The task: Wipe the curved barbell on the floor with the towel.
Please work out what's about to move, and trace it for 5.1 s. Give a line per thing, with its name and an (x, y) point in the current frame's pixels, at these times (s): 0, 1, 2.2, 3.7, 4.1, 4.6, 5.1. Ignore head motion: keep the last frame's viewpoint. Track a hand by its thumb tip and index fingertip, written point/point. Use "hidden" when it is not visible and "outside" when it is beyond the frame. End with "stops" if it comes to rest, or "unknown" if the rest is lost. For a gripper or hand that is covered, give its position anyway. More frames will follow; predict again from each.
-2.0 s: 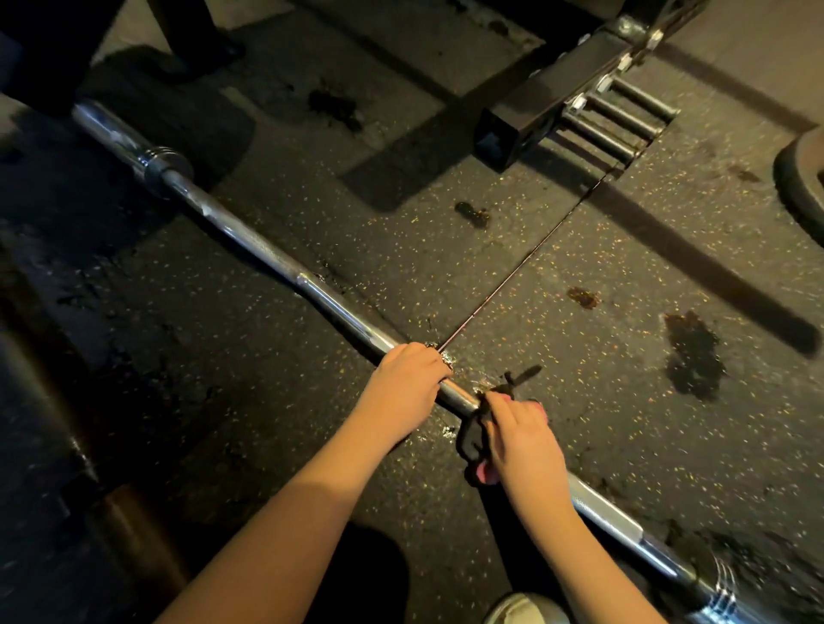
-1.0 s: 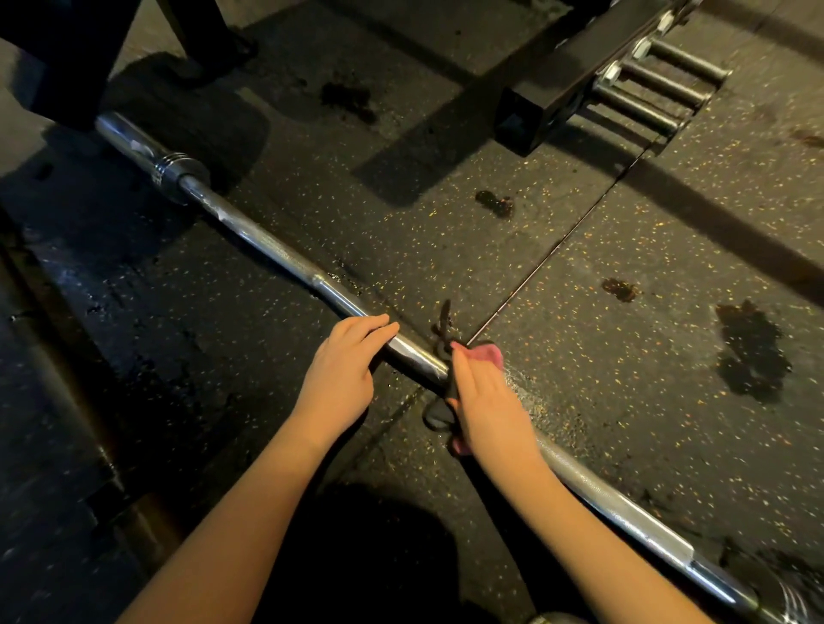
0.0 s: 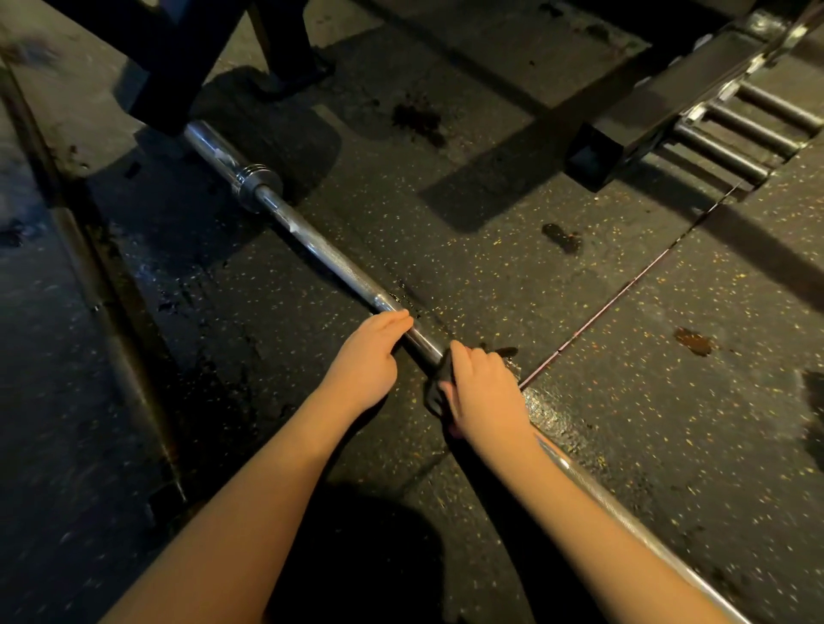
chrome curved barbell: (474, 387) (492, 409) (541, 478) (517, 473) (481, 435) (474, 418) (477, 416)
pink towel with black trim: (461, 392) (464, 391) (557, 494) (482, 423) (418, 359) (399, 345) (396, 344)
left hand: (382, 345)/(409, 307) (413, 351)/(424, 316) (390, 339)/(401, 313) (340, 318)/(371, 286) (301, 297)/(328, 258) (298, 298)/(328, 261) (299, 303)/(327, 266)
right hand: (444, 391)/(460, 361) (451, 386)/(459, 373) (542, 531)/(552, 461) (466, 425)/(477, 387) (392, 349)/(402, 318) (377, 348)/(389, 315) (396, 322)/(400, 310)

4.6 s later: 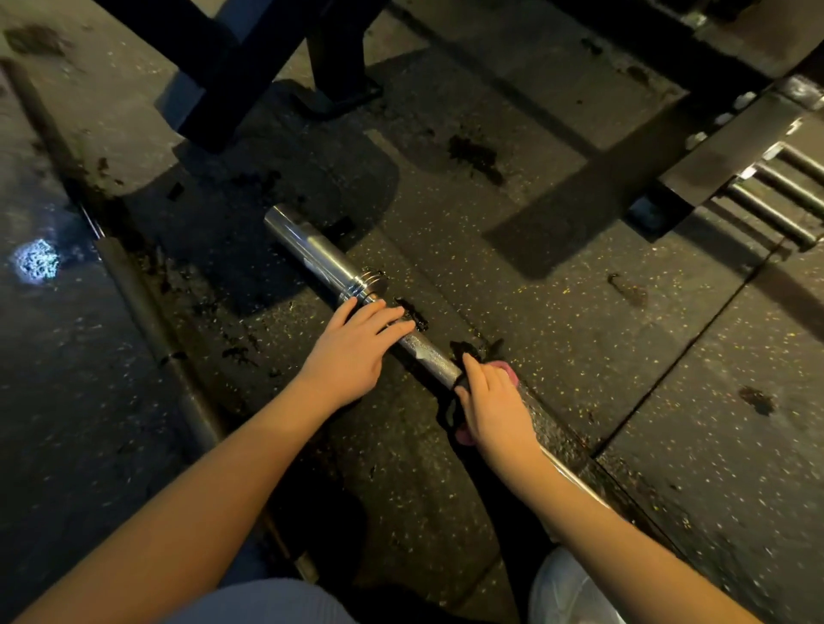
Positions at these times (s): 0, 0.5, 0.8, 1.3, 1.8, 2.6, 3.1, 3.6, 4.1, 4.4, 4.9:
chrome curved barbell: (586, 491) (585, 487) (575, 477) (554, 467) (541, 450) (534, 439) (527, 452) (533, 452) (535, 446) (527, 448) (535, 465)
pink towel with black trim: (480, 399) (482, 400) (463, 391) (438, 374) (431, 344) (431, 330) (435, 358) (435, 360) (431, 355) (424, 374) (420, 381)
left hand: (381, 349)/(414, 312) (379, 354)/(412, 317) (379, 351)/(415, 313) (366, 326)/(381, 274) (379, 302)/(386, 249) (377, 304)/(388, 251) (359, 320)/(372, 266) (365, 322)/(374, 265) (373, 323)/(376, 266) (365, 309)/(372, 265) (346, 318)/(346, 298)
right hand: (457, 400)/(469, 367) (483, 378)/(482, 363) (462, 365)/(467, 361) (433, 338)/(437, 331) (428, 305)/(435, 322) (422, 360)/(420, 311) (436, 399)/(422, 333) (442, 413)/(419, 339) (437, 409)/(425, 337) (409, 356)/(414, 337) (411, 434)/(414, 368)

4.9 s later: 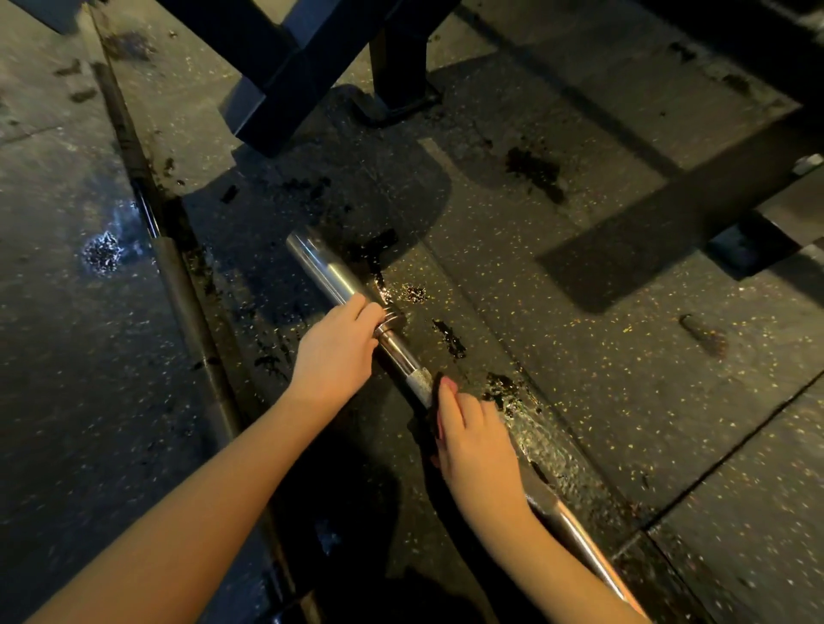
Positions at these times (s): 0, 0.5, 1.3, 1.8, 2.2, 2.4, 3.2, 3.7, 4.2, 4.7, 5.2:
chrome curved barbell: (573, 534) (582, 569) (549, 588) (555, 561) (557, 538) (569, 531) (569, 536) (546, 525) (522, 501) (496, 459) (499, 437)
pink towel with black trim: (451, 414) (470, 448) (431, 429) (418, 408) (456, 441) (435, 409) (469, 420) (429, 395) (413, 341) (349, 287) (367, 290)
left hand: (379, 339)/(381, 319) (386, 324)/(374, 302) (363, 346)/(352, 319) (367, 342)/(362, 304) (376, 332)/(371, 295) (390, 318)/(384, 287) (381, 323)/(380, 285) (344, 335)/(370, 294) (322, 331)/(351, 303) (291, 274)/(293, 237) (321, 243)/(329, 224)
right hand: (436, 470)/(446, 399) (459, 489)/(464, 412) (414, 430)/(425, 378) (390, 382)/(409, 343) (432, 421)/(455, 403) (413, 368)/(434, 360) (453, 460)/(459, 394) (426, 398)/(427, 346) (409, 322)/(417, 324) (298, 271)/(320, 232) (340, 308)/(358, 281)

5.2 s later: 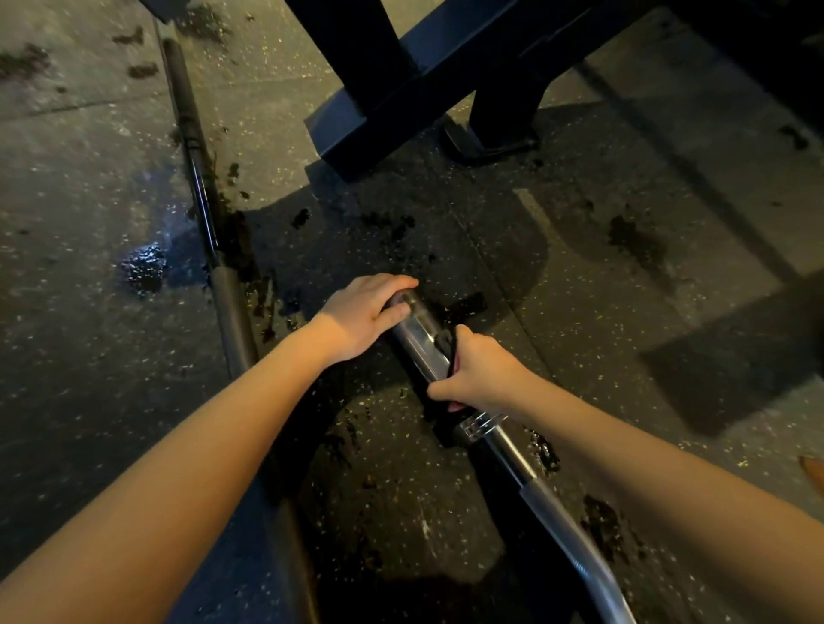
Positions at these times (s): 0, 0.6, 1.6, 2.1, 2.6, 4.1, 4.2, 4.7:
chrome curved barbell: (615, 605) (631, 614) (636, 582) (624, 559) (611, 544) (621, 516) (629, 519) (643, 537)
pink towel with black trim: (458, 373) (475, 363) (480, 332) (475, 344) (464, 328) (468, 314) (464, 307) (485, 315)
left hand: (406, 302)/(415, 278) (434, 282)/(428, 284) (476, 248)/(464, 253) (474, 243)/(470, 254) (456, 248)/(458, 242) (409, 255)/(420, 260) (416, 251)/(419, 256) (477, 247)/(455, 260)
right hand: (425, 392)/(446, 358) (439, 386)/(456, 347) (472, 321)/(481, 314) (465, 351)/(478, 291) (452, 335)/(466, 274) (459, 332)/(473, 266) (459, 311)/(481, 252) (479, 307)/(501, 302)

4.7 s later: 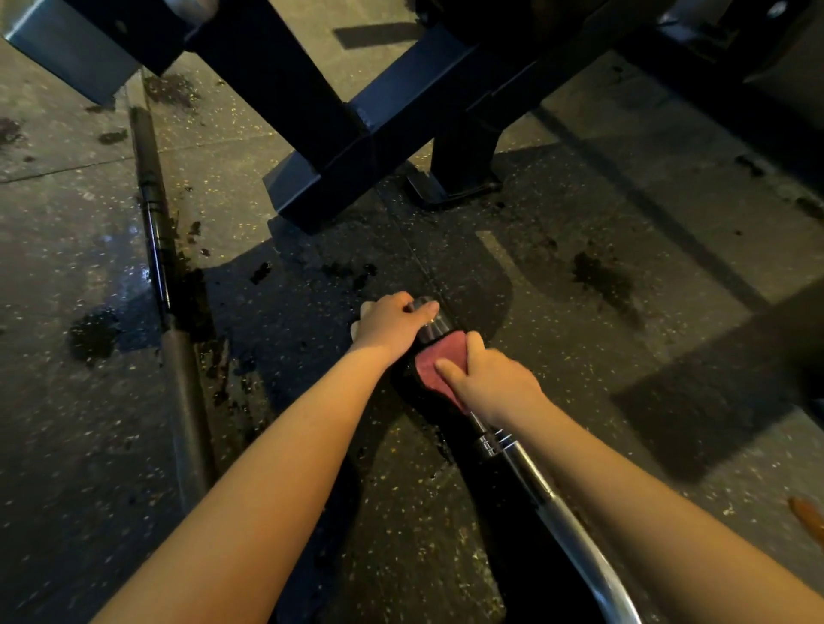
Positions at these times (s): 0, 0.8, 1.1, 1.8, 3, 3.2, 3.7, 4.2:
chrome curved barbell: (618, 607) outside outside outside outside outside outside outside
pink towel with black trim: (445, 365) (473, 390) (461, 389) (420, 387) (419, 332) (445, 360) (462, 371) (503, 411)
left hand: (433, 297)/(416, 309) (413, 305)/(410, 295) (438, 312)/(440, 312) (362, 309)/(378, 313) (350, 437)/(353, 374) (348, 437)/(353, 375) (363, 455)/(365, 400) (416, 439)/(417, 388)
right hand: (438, 359)/(463, 350) (467, 401)/(456, 364) (458, 393)/(455, 343) (411, 420)/(411, 349) (417, 361)/(399, 314) (426, 407)/(415, 354) (449, 414)/(430, 375) (501, 405)/(489, 380)

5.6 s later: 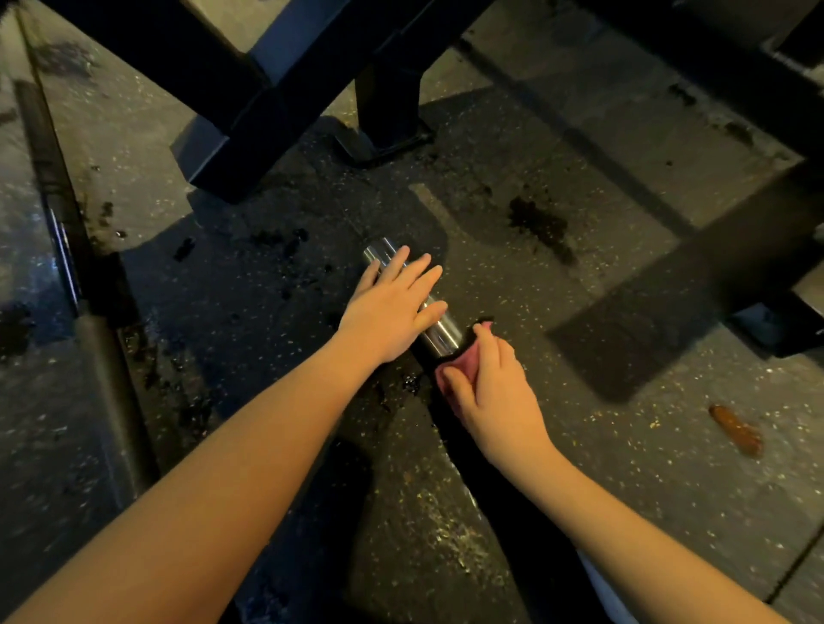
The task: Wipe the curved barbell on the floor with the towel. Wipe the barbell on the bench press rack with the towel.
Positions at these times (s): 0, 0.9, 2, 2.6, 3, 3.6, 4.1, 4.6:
chrome curved barbell: (615, 605) (616, 581) outside outside outside outside outside hidden
pink towel with black trim: (463, 367) (472, 363) (552, 431) hidden hidden hidden hidden hidden
left hand: (441, 301)/(438, 260) (447, 295)/(448, 270) (431, 462)/(425, 394) unknown
right hand: (446, 371)/(471, 326) (460, 367)/(457, 327) (548, 402)/(542, 388) unknown

